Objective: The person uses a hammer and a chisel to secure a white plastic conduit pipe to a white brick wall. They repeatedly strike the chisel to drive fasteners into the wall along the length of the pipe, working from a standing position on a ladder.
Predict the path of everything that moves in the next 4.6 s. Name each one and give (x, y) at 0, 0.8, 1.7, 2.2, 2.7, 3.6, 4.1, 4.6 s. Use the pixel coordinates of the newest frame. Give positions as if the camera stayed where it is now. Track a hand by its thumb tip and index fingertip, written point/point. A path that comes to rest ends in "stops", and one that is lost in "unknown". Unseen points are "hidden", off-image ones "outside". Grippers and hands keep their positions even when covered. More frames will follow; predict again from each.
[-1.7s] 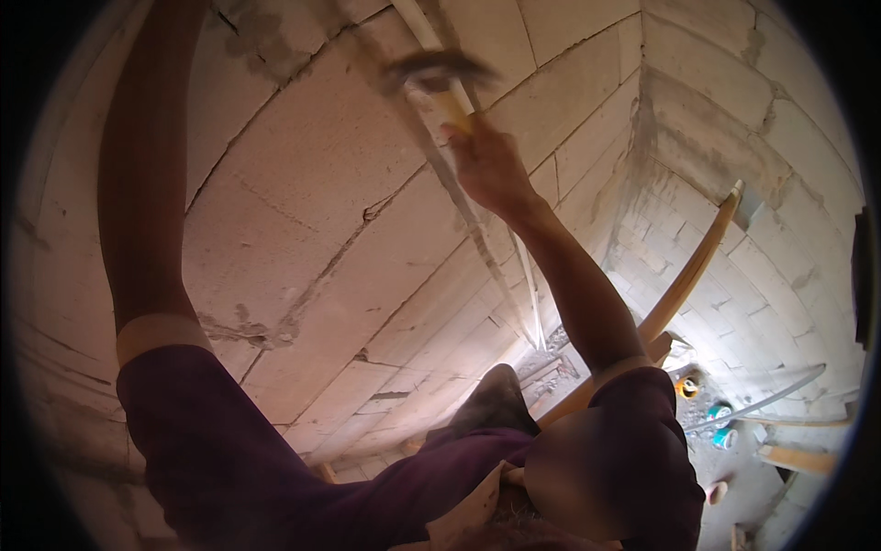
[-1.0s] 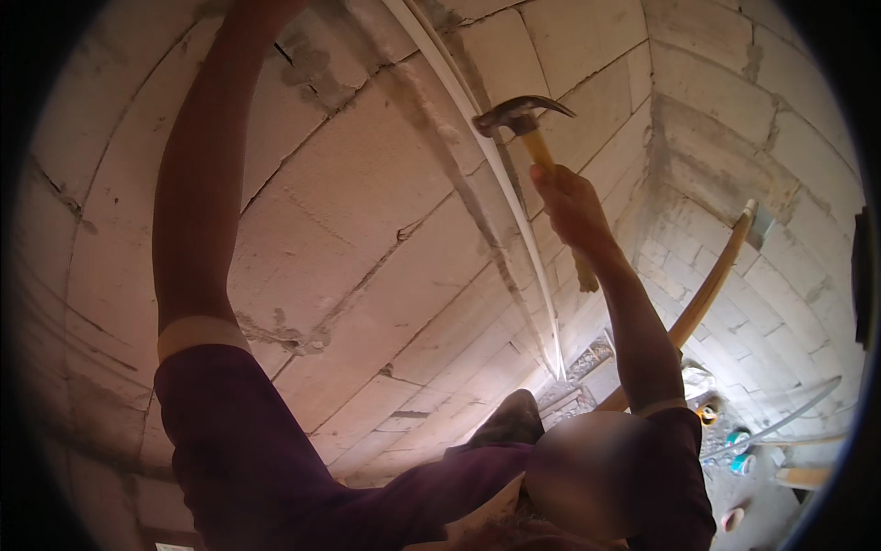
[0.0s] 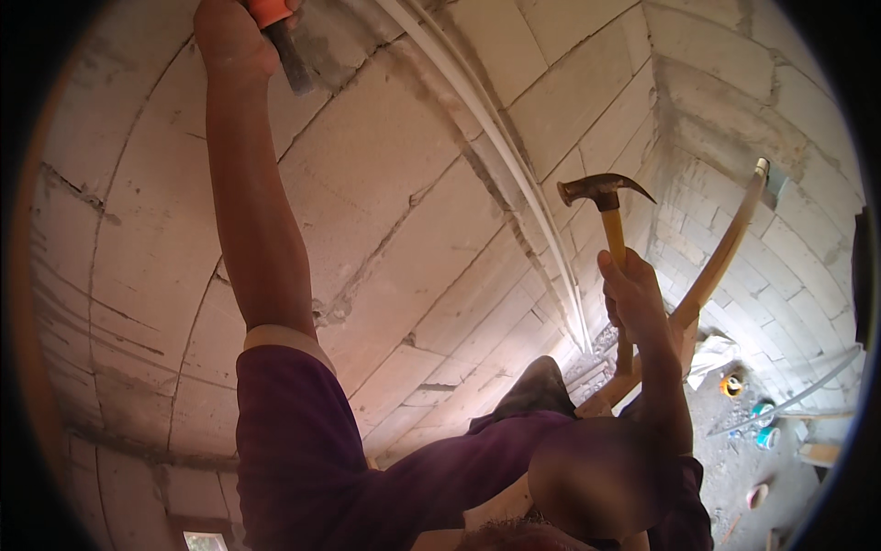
claw hammer with yellow wooden handle: (614, 234) (642, 255) (619, 253) (591, 107) (603, 87) (632, 31) (650, 38) (620, 28)
chisel with orange handle: (274, 19) (339, 1) (350, 10) (353, 8) (344, 6) (370, 20) (380, 31) (372, 32)
left hand: outside outside outside outside outside (353, 3)/outside (367, 14)/outside (353, 6)/outside
right hand: (601, 251)/(605, 273) (624, 276)/(630, 293) (602, 274)/(607, 289) (590, 135)/(597, 158) outside outside outside outside

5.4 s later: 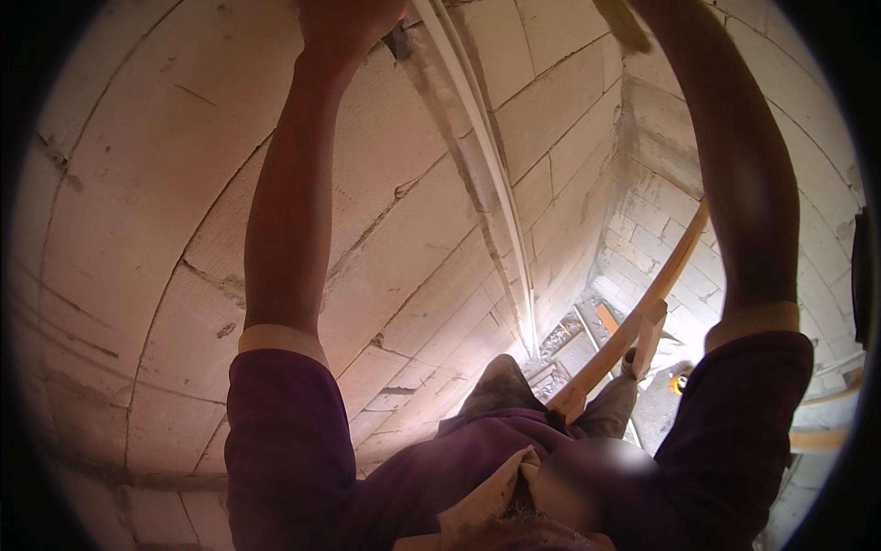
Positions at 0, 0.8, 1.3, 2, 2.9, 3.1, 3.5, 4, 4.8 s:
claw hammer with yellow wooden handle: (619, 21) (600, 6) outside outside (527, 152) (498, 158) (471, 152) (473, 148) (548, 155)
chisel with orange handle: (395, 30) (386, 1) outside (378, 13) (390, 33) (391, 53) (397, 52) (471, 84) (394, 16)
left hand: outside outside outside outside (385, 11)/outside (386, 30)/(349, 13) (395, 39)/(356, 31) (475, 91)/(460, 59) outside
right hand: outside outside outside outside (519, 168)/(523, 191) (493, 173)/(496, 196) (469, 164)/(471, 180) (474, 164)/(477, 178) (545, 169)/(543, 190)

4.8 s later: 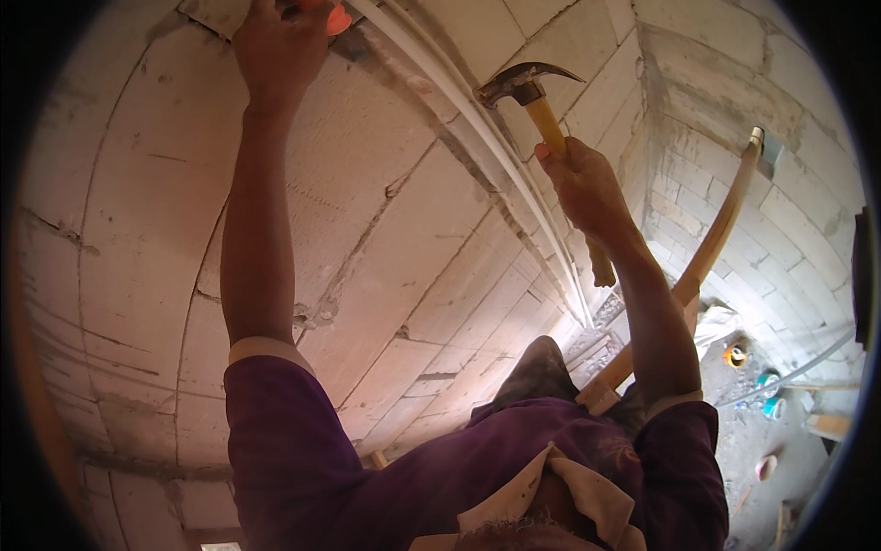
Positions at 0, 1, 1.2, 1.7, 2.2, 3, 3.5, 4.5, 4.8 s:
claw hammer with yellow wooden handle: (546, 127) (512, 63) (496, 23) (462, 5) outside outside outside outside (697, 6)
chisel with orange handle: (335, 19) (344, 28) (341, 24) (337, 20) (314, 26) (314, 25) (342, 27) (411, 19) (348, 18)
left hand: outside (339, 2)/outside (338, 2)/outside outside outside outside/(304, 11) outside/(304, 8) (393, 17)/(366, 3) outside
right hand: (542, 144)/(548, 167) (505, 77)/(521, 115) (489, 42)/(510, 88) (468, 22)/(495, 60) outside outside outside outside outside

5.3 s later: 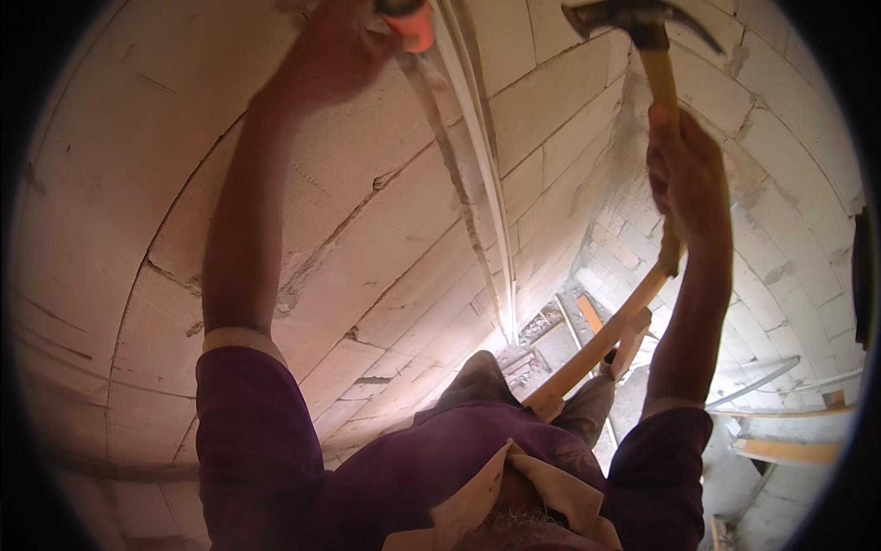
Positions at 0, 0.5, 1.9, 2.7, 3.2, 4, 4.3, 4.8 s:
claw hammer with yellow wooden handle: (661, 85) (637, 228) (599, 189) (611, 177) (705, 238) (673, 237) (659, 227) (630, 160)
chisel with orange handle: (412, 28) (474, 104) (477, 89) (507, 66) (362, 9) (410, 4) (431, 3) (452, 21)
left hand: (427, 27)/(419, 5) (482, 118)/(498, 104) (474, 101)/(498, 82) (493, 85)/(521, 56) (368, 12)/outside outside (444, 19)/outside (473, 45)/(497, 12)
right hand: (650, 105)/(644, 137) (625, 239)/(618, 266) (583, 205)/(586, 219) (588, 186)/(595, 190) (674, 240)/(666, 245) (646, 242)/(636, 256) (639, 234)/(625, 249) (581, 104)/(576, 124)

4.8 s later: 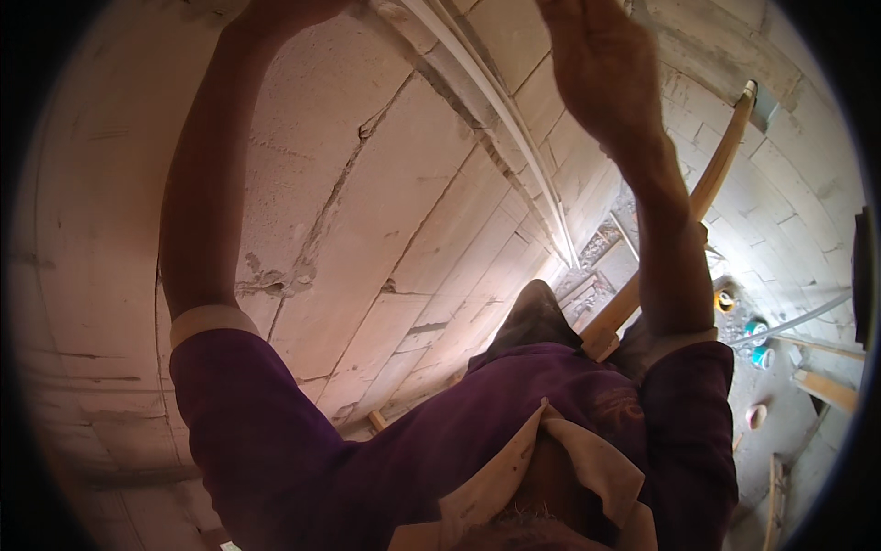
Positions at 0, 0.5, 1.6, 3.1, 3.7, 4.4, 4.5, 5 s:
claw hammer with yellow wooden handle: (646, 46) outside outside outside (621, 22) outside outside outside
right hand: outside/(564, 10) outside/(573, 8) outside outside (609, 36)/(607, 78) outside (539, 14)/(539, 16) outside/(549, 4)

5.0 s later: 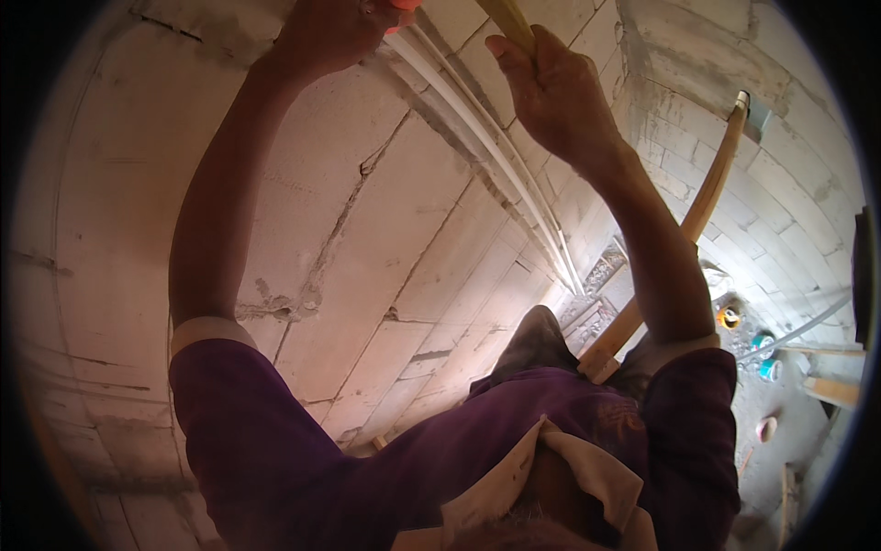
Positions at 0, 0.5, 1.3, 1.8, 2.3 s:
claw hammer with yellow wooden handle: (509, 21) (627, 14) (513, 39) (487, 51) (658, 86)
chisel with orange handle: (399, 11) (389, 7) (388, 16) (376, 29) (281, 68)
left hand: (388, 13)/outside outside (385, 31)/outside (360, 42)/(368, 9) (298, 72)/(273, 51)
right hand: (499, 30)/(508, 42) (599, 23)/(598, 68) (508, 57)/(524, 77) (489, 66)/(500, 79) (634, 108)/(627, 135)

